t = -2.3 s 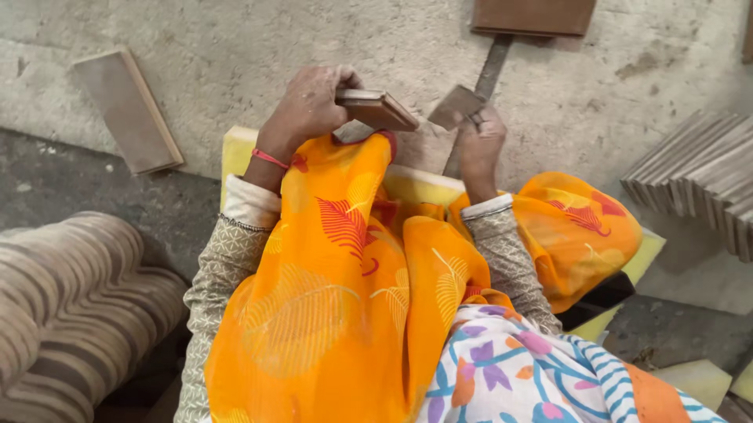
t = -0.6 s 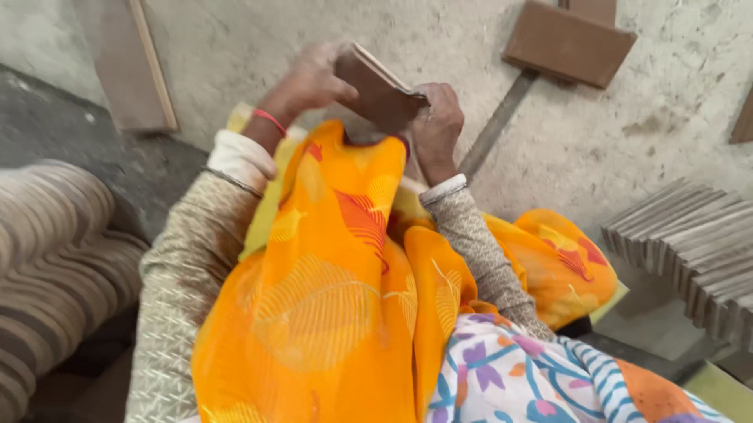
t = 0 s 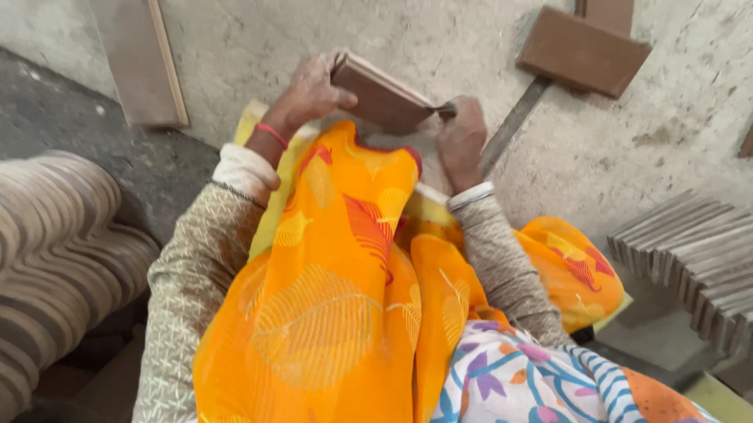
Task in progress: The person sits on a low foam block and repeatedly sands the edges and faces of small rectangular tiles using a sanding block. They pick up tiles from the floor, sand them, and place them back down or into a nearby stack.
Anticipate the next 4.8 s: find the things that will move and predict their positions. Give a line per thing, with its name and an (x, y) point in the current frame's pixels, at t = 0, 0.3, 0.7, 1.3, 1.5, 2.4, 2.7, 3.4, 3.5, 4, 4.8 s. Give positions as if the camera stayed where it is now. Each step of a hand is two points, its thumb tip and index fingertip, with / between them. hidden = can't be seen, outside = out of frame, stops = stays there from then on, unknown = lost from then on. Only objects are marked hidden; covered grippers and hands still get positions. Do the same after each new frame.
brown rectangular tile pair: (382, 95) (379, 73) (379, 91) (363, 78) (369, 92) (392, 87) (400, 94) (420, 110) (420, 107) (425, 87) (442, 78)
folded piece of sandpaper: (445, 110) (378, 46) (375, 52) (370, 62) (388, 88) (401, 65) (554, 77) (580, 228) (537, 177) (479, 109) (456, 63)
left hand: (353, 98)/(350, 71) (365, 88)/(375, 66) (360, 93)/(356, 61) (363, 94)/(362, 66) (357, 99)/(354, 74) (385, 91)/(388, 66) (424, 96)/(415, 86) (400, 108)/(419, 77) (400, 106)/(416, 77) (434, 80)/(440, 47) (471, 78)/(472, 58)
right hand: (444, 107)/(444, 107) (394, 77)/(398, 71) (418, 96)/(419, 94) (376, 102)/(377, 85) (412, 103)/(398, 88) (424, 82)/(413, 72) (437, 119)/(441, 119) (367, 336)/(364, 314) (420, 194)/(427, 163) (487, 120)/(487, 109) (474, 81)/(462, 64)

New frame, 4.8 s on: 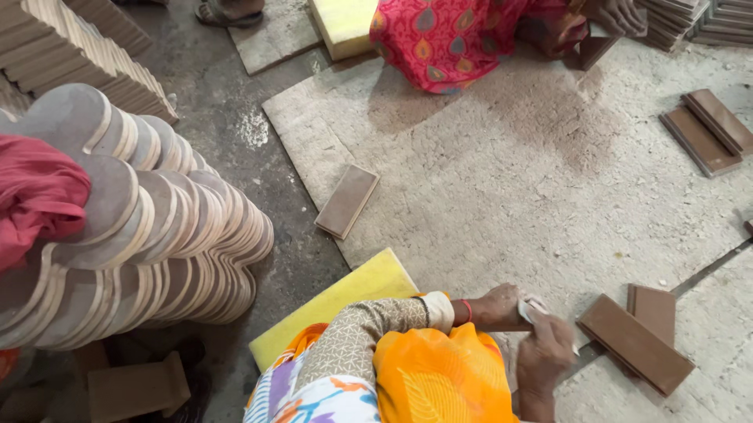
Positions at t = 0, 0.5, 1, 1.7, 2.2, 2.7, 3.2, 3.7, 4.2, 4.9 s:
brown rectangular tile pair: (518, 317) (520, 318) (513, 331) (500, 328) (484, 319) (482, 327) (484, 328) (497, 334) (500, 344) (485, 333)
folded piece of sandpaper: (533, 310) (535, 311) (543, 344) (525, 339) (526, 335) (519, 335) (520, 336) (535, 357) (529, 368) (512, 343)
left hand: (541, 328)/(545, 315) (547, 330)/(550, 319) (515, 340)/(529, 333) (509, 346)/(524, 341) (499, 334)/(517, 331) (501, 337)/(503, 332) (499, 335)/(509, 324) (501, 342)/(514, 333) (496, 349)/(513, 345) (500, 341)/(516, 334)
right hand: (544, 330)/(538, 313) (549, 333)/(544, 318) (550, 356)/(544, 341) (517, 350)/(524, 340) (510, 345)/(518, 331) (518, 342)/(523, 334) (530, 348)/(533, 340) (532, 364)/(540, 355) (541, 363)/(542, 360) (522, 358)/(527, 347)

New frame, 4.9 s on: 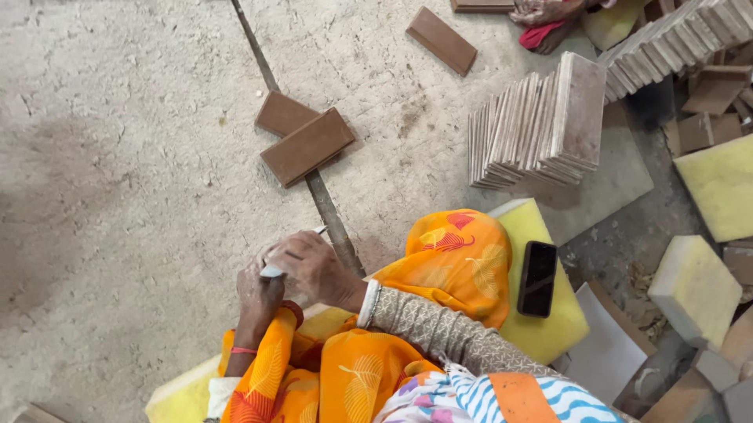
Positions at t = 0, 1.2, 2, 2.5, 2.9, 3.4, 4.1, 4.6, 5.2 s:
brown rectangular tile pair: (275, 275) (273, 285) (287, 260) (286, 261) (286, 261) (275, 267) (281, 257) (240, 264) (236, 239)
folded piece of sandpaper: (278, 267) (281, 270) (315, 248) (314, 247) (313, 248) (285, 258) (285, 249) (334, 235) (376, 224)
left hand: (285, 261)/(281, 244) (289, 257)/(283, 242) (290, 267)/(288, 246) (288, 268)/(287, 246) (290, 266)/(288, 245) (285, 261)/(283, 243) (288, 248)/(287, 234) (241, 252)/(230, 237) (176, 249)/(192, 234)
right hand: (295, 259)/(284, 254) (286, 271)/(278, 266) (322, 248)/(312, 241) (323, 246)/(314, 241) (323, 245)/(315, 239) (292, 262)/(283, 256) (293, 256)/(283, 249) (334, 219)/(328, 215) (374, 210)/(363, 210)

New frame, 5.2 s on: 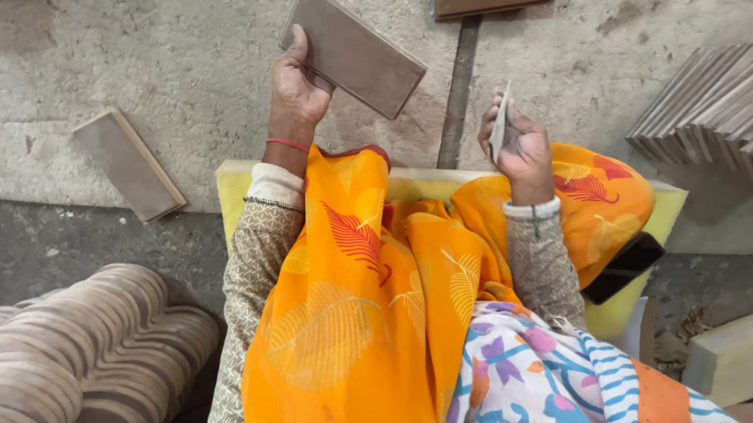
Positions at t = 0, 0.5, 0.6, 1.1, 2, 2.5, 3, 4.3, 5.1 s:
brown rectangular tile pair: (354, 54) (393, 63) (400, 64) (400, 136) (409, 105) (394, 117) (383, 112) (405, 116) (385, 113)
folded piece of sandpaper: (501, 122) (472, 131) (458, 131) (442, 127) (422, 108) (433, 113) (429, 106) hidden (429, 95)
left hand: (294, 30)/(314, 23) (317, 43)/(346, 27) (331, 50)/(355, 33) (394, 149)/(391, 123) (419, 117)/(423, 107) (397, 125)/(401, 112) (383, 118)/(386, 110) (407, 121)/(416, 102) (385, 111)/(386, 100)
right hand: (511, 105)/(497, 98) (487, 124)/(474, 113) (475, 123)/(467, 108) (443, 122)/(447, 106) (438, 110)/(429, 103) (437, 120)/(430, 110) (433, 109)/(425, 101) outside (437, 103)/(433, 89)

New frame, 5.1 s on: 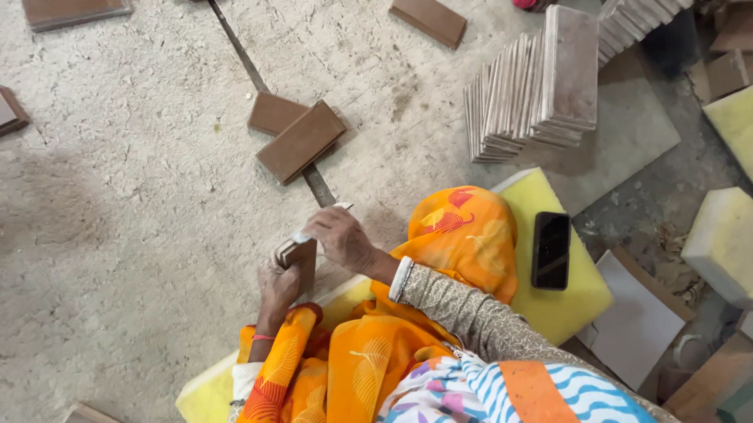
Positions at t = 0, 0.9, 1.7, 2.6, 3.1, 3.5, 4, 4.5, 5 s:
folded piece of sandpaper: (306, 233) (300, 242) (287, 260) (305, 249) (302, 253) (322, 236) (316, 240) (303, 243) (292, 243)
left hand: (299, 257)/(295, 248) (309, 254)/(304, 262) (309, 253)/(308, 253) (313, 259)/(309, 248) (319, 259)/(313, 259) (307, 261)/(306, 252) (305, 259)/(304, 252) (312, 255)/(306, 256) (309, 260)/(302, 260)
right hand: (316, 233)/(305, 228) (313, 244)/(302, 241) (297, 267)/(285, 261) (319, 248)/(306, 247) (316, 251)/(305, 249) (328, 235)/(319, 234) (321, 242)/(310, 239) (320, 241)/(307, 235) (312, 236)/(298, 235)

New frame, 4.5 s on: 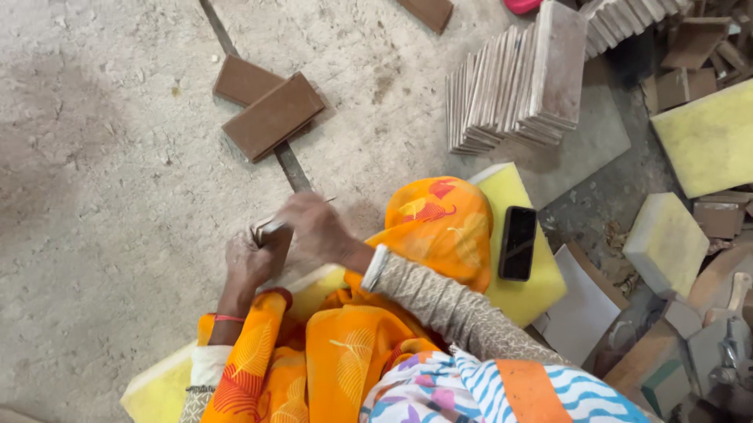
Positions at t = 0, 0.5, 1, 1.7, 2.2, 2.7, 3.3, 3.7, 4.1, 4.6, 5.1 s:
brown rectangular tile pair: (274, 240) (267, 236) (266, 241) (275, 247) (285, 220) (284, 223) (226, 43) (310, 57) (322, 77) (275, 88) (241, 237)
folded piece of sandpaper: (274, 226) (263, 225) (265, 220) (266, 234) (277, 216) (300, 202) (299, 206) (289, 208) (287, 220) (278, 196) (279, 184)
left hand: (280, 238)/(273, 239) (275, 243)/(268, 243) (273, 243)/(270, 246) (284, 234)/(282, 238) (290, 222)/(280, 217) (284, 229)/(273, 220) outside (248, 46)/(276, 43) (267, 69)/(289, 67) (216, 42)/(250, 52) (206, 213)/(238, 217)
right hand: (292, 224)/(279, 217) (285, 218)/(269, 216) (284, 216)/(271, 219) (276, 239)/(269, 229) (287, 212)/(278, 210) (306, 203)/(299, 201) (289, 195)/(282, 192) (277, 194)/(273, 192) (278, 204)/(271, 201) (278, 181)/(273, 182) (273, 172)/(266, 172)

